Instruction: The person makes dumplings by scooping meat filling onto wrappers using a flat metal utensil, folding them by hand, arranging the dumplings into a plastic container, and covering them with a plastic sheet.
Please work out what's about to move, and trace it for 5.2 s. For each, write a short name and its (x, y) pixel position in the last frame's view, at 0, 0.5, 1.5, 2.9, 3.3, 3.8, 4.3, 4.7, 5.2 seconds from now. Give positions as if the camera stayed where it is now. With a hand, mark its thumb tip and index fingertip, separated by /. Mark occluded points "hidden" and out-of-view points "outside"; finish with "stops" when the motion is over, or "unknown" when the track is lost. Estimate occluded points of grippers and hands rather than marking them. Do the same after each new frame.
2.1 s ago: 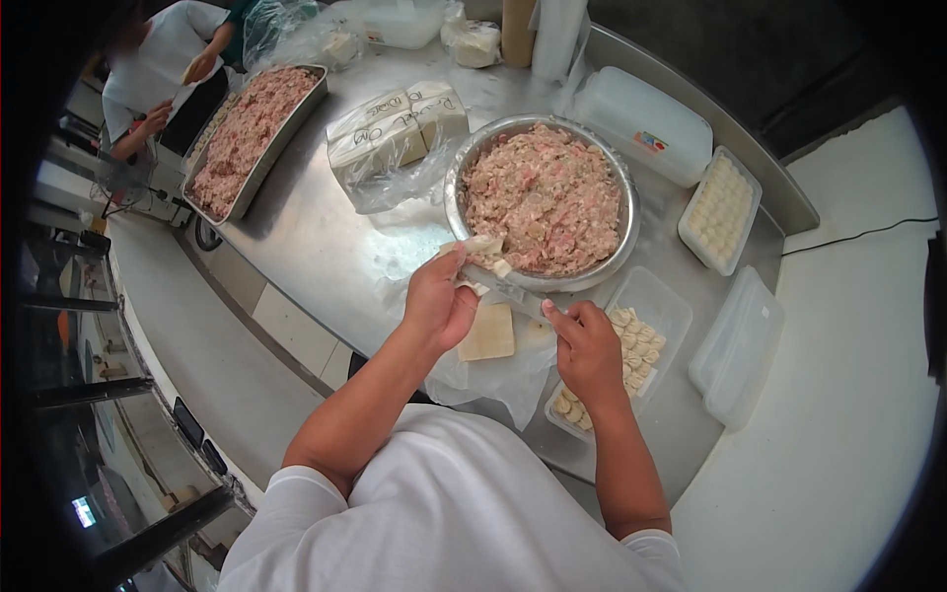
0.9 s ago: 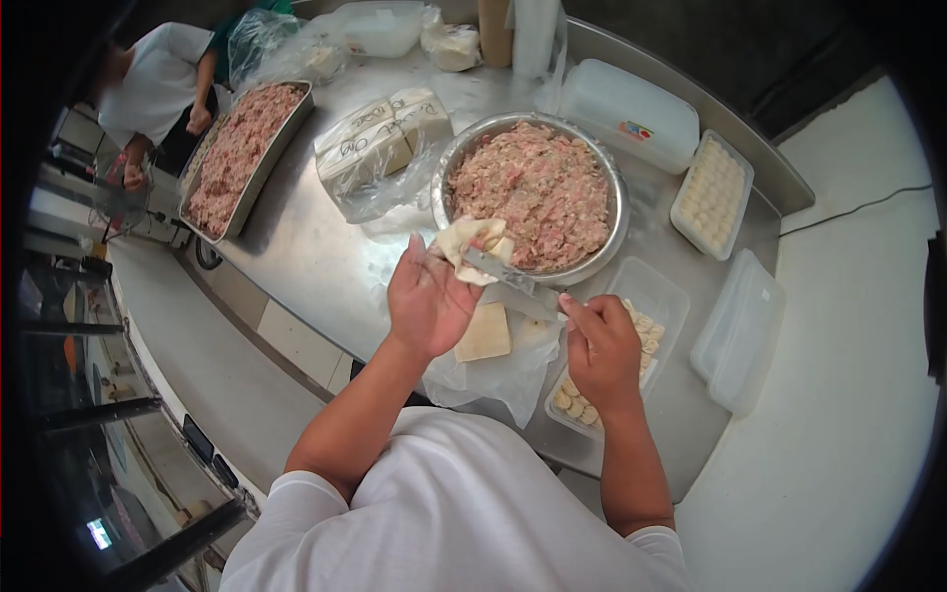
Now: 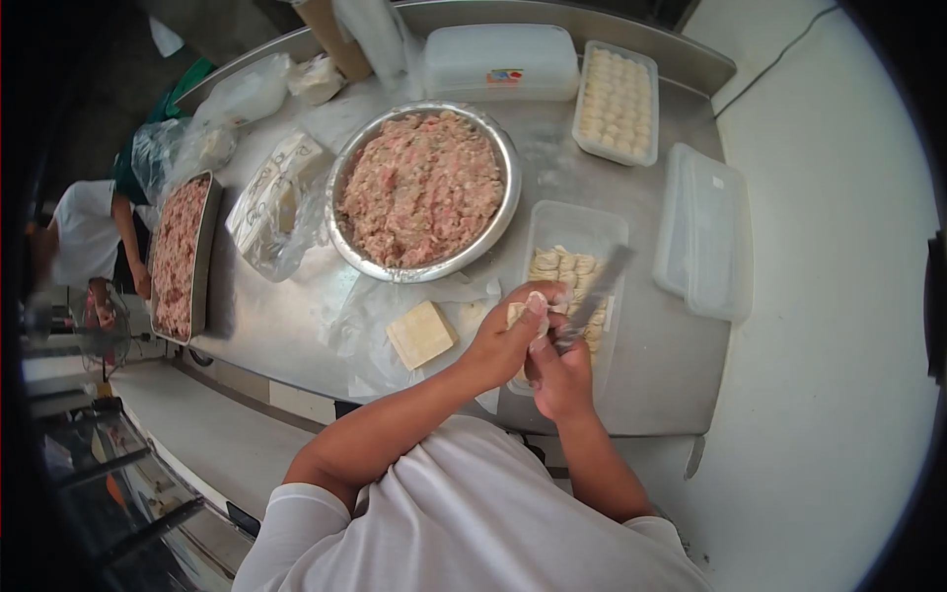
flat metal spatula: (593, 296) (668, 296) (612, 283) (394, 295) (395, 297) (434, 231) (405, 247) (387, 292) (422, 310)
dumpling wrapper: (527, 312) (597, 255) (591, 252) hidden hidden hidden hidden hidden hidden
dumpling wrapper: hidden hidden hidden (357, 293) (354, 288) (339, 284) (354, 281) (359, 282) (384, 301)
left hand: (539, 286)/(561, 303) (598, 266)/(602, 251) (503, 316)/(514, 285) (326, 283)/(350, 260) (339, 280)/(348, 262) (318, 272)/(327, 257) (320, 265)/(342, 249) (321, 271)/(345, 255) (418, 318)/(402, 281)
right hand: (529, 338)/(525, 328) (616, 319)/(628, 309) (618, 303)/(616, 280) (454, 307)/(436, 293) (459, 315)/(434, 300) (484, 234)/(467, 223) (457, 256)/(442, 245) (451, 292)/(427, 282) (490, 326)/(474, 314)

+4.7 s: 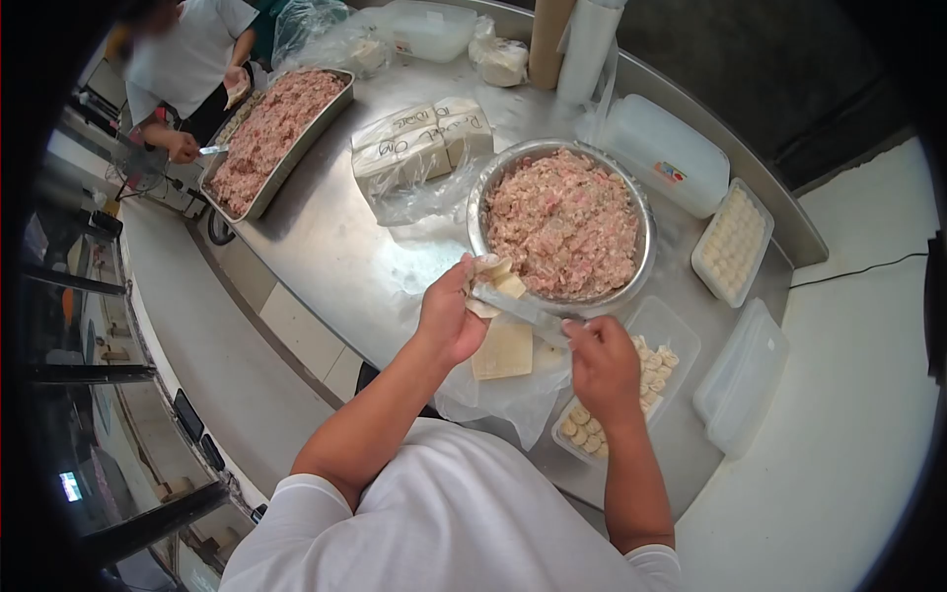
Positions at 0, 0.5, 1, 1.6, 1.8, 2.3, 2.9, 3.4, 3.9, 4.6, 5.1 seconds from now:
flat metal spatula: (522, 309) (556, 346) (631, 387) (699, 405) (673, 405) (665, 398) (572, 297) (577, 296) (567, 295) (527, 347) (546, 358)
dumpling wrapper: (494, 284) (519, 317) (583, 352) (655, 385) (663, 351) hidden hidden hidden hidden hidden hidden
dumpling wrapper: hidden hidden hidden hidden hidden hidden (514, 343) (479, 315) (497, 321) (496, 321) (508, 328)
left hand: (464, 252)/(492, 251) (542, 348)/(542, 308) (611, 353)/(606, 350) (655, 394)/(671, 383) (660, 356)/(671, 345) (637, 357)/(660, 347) (510, 365)/(516, 352) (470, 296)/(481, 293) (481, 298)/(495, 296) (475, 301)/(497, 291) (524, 354)/(527, 309)
right hand: (579, 341)/(567, 323) (602, 386)/(597, 371) (601, 408)/(602, 404) (660, 412)/(664, 405) (657, 414)/(664, 410) (657, 412)/(664, 408) (607, 316)/(597, 306) (611, 312)/(601, 306) (596, 310)/(591, 300) (577, 379)/(566, 362) (597, 399)/(586, 378)

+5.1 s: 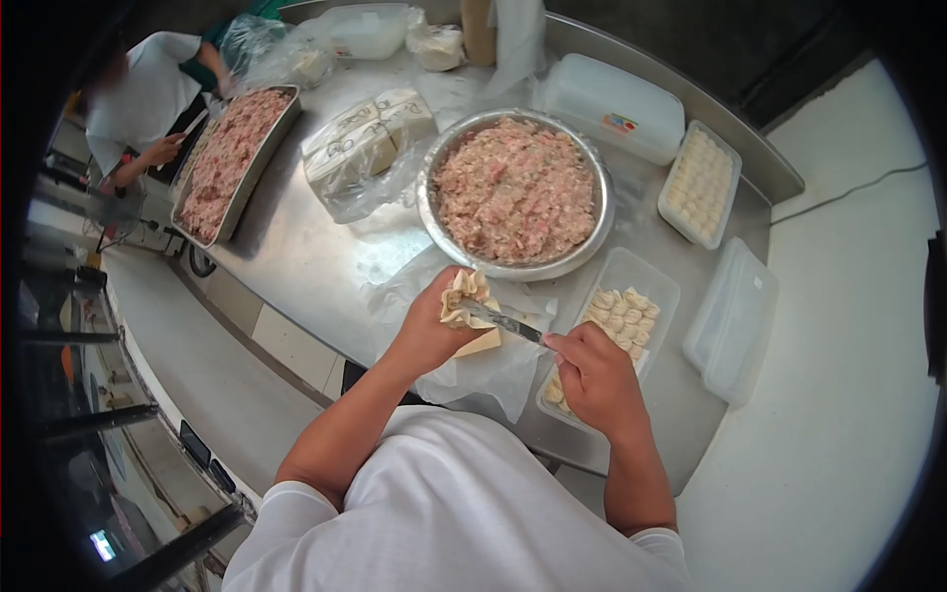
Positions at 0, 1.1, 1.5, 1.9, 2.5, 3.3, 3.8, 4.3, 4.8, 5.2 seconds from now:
flat metal spatula: (505, 321) (682, 346) (648, 346) (654, 345) (499, 235) (509, 268) (495, 298) (492, 295) (589, 329) (656, 336)
dumpling wrapper: (465, 297) (629, 315) (630, 292) hidden hidden hidden hidden hidden hidden hidden
dumpling wrapper: hidden hidden hidden hidden (477, 318) (436, 305) (438, 278) (443, 273) (500, 302) (606, 336)
left hand: (485, 321)/(481, 276) (622, 317)/(642, 309) (619, 287)/(630, 281) (610, 301)/(626, 293) (482, 345)/(486, 329) (421, 296)/(432, 285) (428, 260)/(445, 247) (408, 252)/(435, 233) (513, 311)/(505, 298) (623, 328)/(627, 325)
right hand: (565, 356)/(549, 336) (646, 358)/(651, 350) (645, 364)/(656, 358) (645, 363)/(656, 357) (548, 248)/(537, 240) (548, 272)/(543, 262) (548, 323)/(532, 308) (552, 329)/(539, 309) (611, 359)/(611, 346) (606, 354)/(599, 342)

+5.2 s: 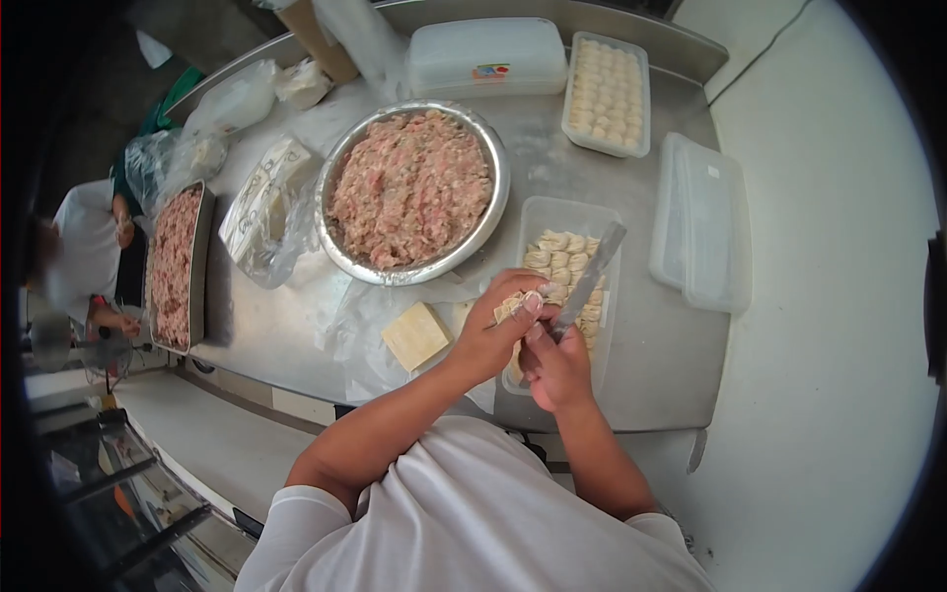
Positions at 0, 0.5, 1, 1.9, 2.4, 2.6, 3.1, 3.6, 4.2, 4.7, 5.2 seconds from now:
flat metal spatula: (587, 281) (625, 273) (638, 265) (625, 283) (624, 267) (552, 258) (434, 249) (419, 260) (400, 309) (412, 256) (402, 304)
dumpling wrapper: (513, 308) (552, 298) (549, 250) (540, 243) (535, 239) hidden hidden hidden hidden hidden hidden
dumpling wrapper: hidden hidden hidden hidden hidden (416, 327) (413, 329) (366, 327) (359, 320) stops
left hand: (534, 291)/(546, 283) (558, 294)/(563, 272) (540, 254)/(557, 235) (584, 260)/(601, 236) (480, 317)/(484, 291) (437, 355)/(427, 331) (428, 354)/(427, 341) (340, 324)/(343, 313) (331, 308)/(353, 288) (327, 316)/(342, 301) (327, 309)/(346, 292)
right hand: (533, 323)/(526, 310) (575, 297)/(570, 289) (604, 290)/(613, 279) (616, 296)/(615, 300) (617, 300)/(626, 284) (582, 277)/(570, 258) (470, 227)/(474, 234) (460, 250)/(459, 252) (461, 299)/(440, 294) (458, 244)/(453, 244) (453, 294)/(433, 287)

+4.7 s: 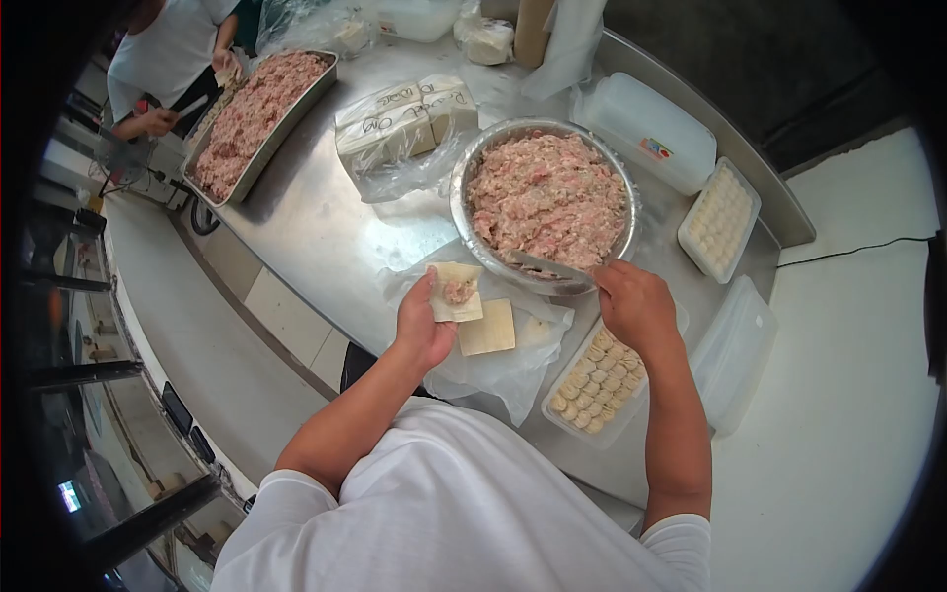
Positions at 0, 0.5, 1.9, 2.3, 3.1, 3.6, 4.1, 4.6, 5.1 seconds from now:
flat metal spatula: (558, 268) (527, 303) (681, 383) (693, 379) (668, 364) (610, 290) (561, 276) (564, 277) (553, 273)
dumpling wrapper: (456, 292) (465, 287) (633, 373) (657, 343) (665, 320) hidden hidden hidden hidden
dumpling wrapper: hidden hidden hidden hidden hidden (494, 318) (490, 320) (461, 300) (473, 316)
left hand: (427, 266)/(447, 260) (437, 261)/(460, 256) (647, 373)/(652, 361) (650, 344)/(666, 338) (644, 325)/(659, 314) (501, 351)/(508, 333) (497, 348)/(503, 339) (450, 285)/(455, 280) (481, 311)/(478, 296)
right hand: (606, 284)/(597, 281) (578, 319)/(567, 305) (638, 383)/(636, 374) (655, 379)/(665, 374) (642, 380)/(652, 374) (650, 323)/(641, 311) (606, 285)/(599, 287) (601, 293)/(596, 290) (585, 296)/(581, 291)

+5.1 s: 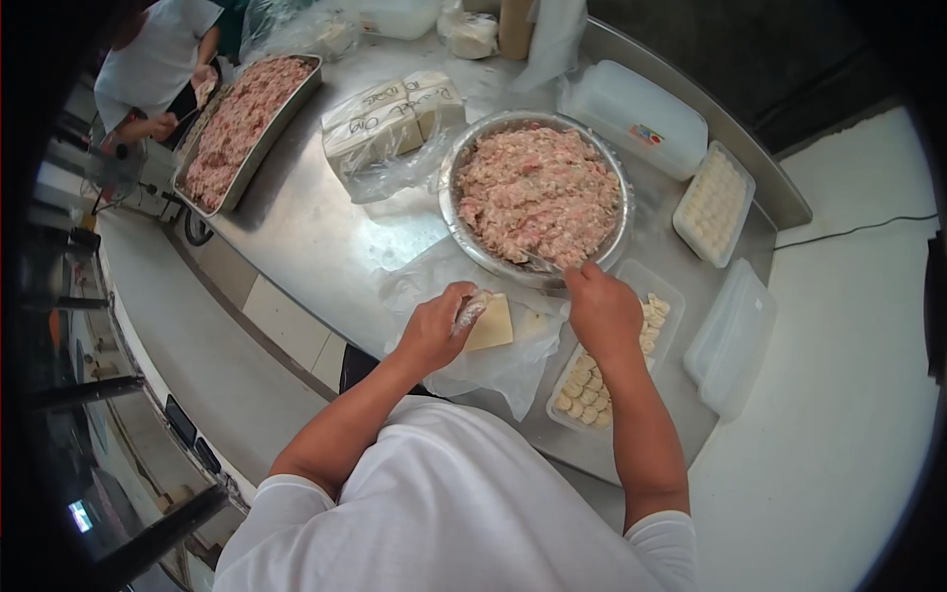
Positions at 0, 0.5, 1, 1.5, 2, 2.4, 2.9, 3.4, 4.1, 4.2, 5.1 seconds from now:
flat metal spatula: (546, 265) (531, 263) (503, 288) (472, 296) (501, 303) (538, 339) (642, 352) (694, 361) (695, 361) (695, 353) (554, 272)
dumpling wrapper: (468, 312) (464, 314) (478, 328) (449, 284) (453, 276) (495, 312) (594, 322) (649, 333) (650, 299) hidden hidden
left hand: (475, 307)/(471, 292) (470, 290)/(469, 288) (479, 307)/(478, 304) (419, 252)/(448, 238) (433, 246)/(463, 232) (503, 327)/(507, 293) (622, 319)/(619, 323) (651, 342)/(663, 336) (638, 302)/(653, 292) (629, 307)/(647, 297) (480, 324)/(478, 318)
right hand: (580, 286)/(576, 281) (557, 279)/(554, 271) (496, 327)/(512, 302) (524, 333)/(515, 312) (552, 341)/(541, 320) (591, 372)/(581, 353) (592, 370)/(593, 362) (654, 369)/(654, 359) (654, 363)/(662, 361) (655, 362)/(663, 358) (603, 284)/(595, 279)

